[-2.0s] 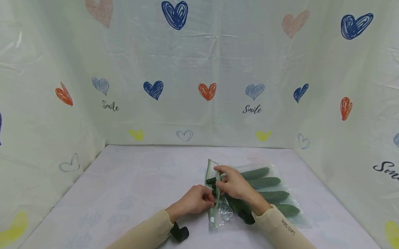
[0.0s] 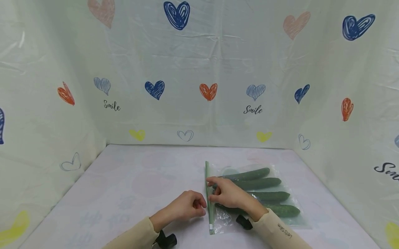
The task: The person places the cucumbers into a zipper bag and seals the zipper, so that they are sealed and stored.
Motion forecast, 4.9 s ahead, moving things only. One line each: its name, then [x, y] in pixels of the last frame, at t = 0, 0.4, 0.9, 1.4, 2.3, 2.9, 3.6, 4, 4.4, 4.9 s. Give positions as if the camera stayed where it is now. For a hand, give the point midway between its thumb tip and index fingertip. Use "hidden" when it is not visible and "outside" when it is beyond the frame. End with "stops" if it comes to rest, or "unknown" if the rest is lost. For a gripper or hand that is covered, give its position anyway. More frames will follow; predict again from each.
left hand: [203, 214] [203, 219] [203, 219] [204, 218] [205, 220] [206, 219] [214, 219] [217, 214] [216, 206] [217, 206]
right hand: [206, 191] [209, 200] [214, 229] [219, 235] [220, 232] [220, 234] [226, 217] [227, 211] [220, 206] [219, 205]

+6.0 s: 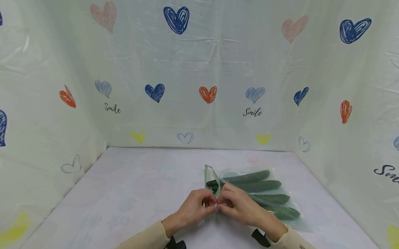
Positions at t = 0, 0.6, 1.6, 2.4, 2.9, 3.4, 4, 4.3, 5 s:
left hand: [216, 209] [214, 208] [212, 195] [212, 195] [213, 196] [212, 190] [209, 185] [208, 182] [207, 179]
right hand: [216, 210] [218, 208] [224, 200] [222, 199] [223, 198] [228, 196] [230, 194] stops

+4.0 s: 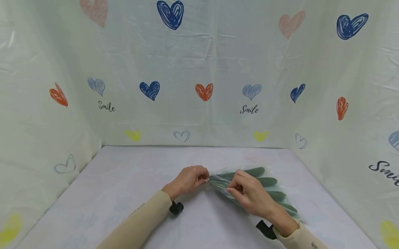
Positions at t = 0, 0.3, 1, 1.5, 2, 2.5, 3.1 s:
left hand: [206, 183] [205, 181] [203, 177] [203, 174] [203, 173] [199, 170] [197, 169]

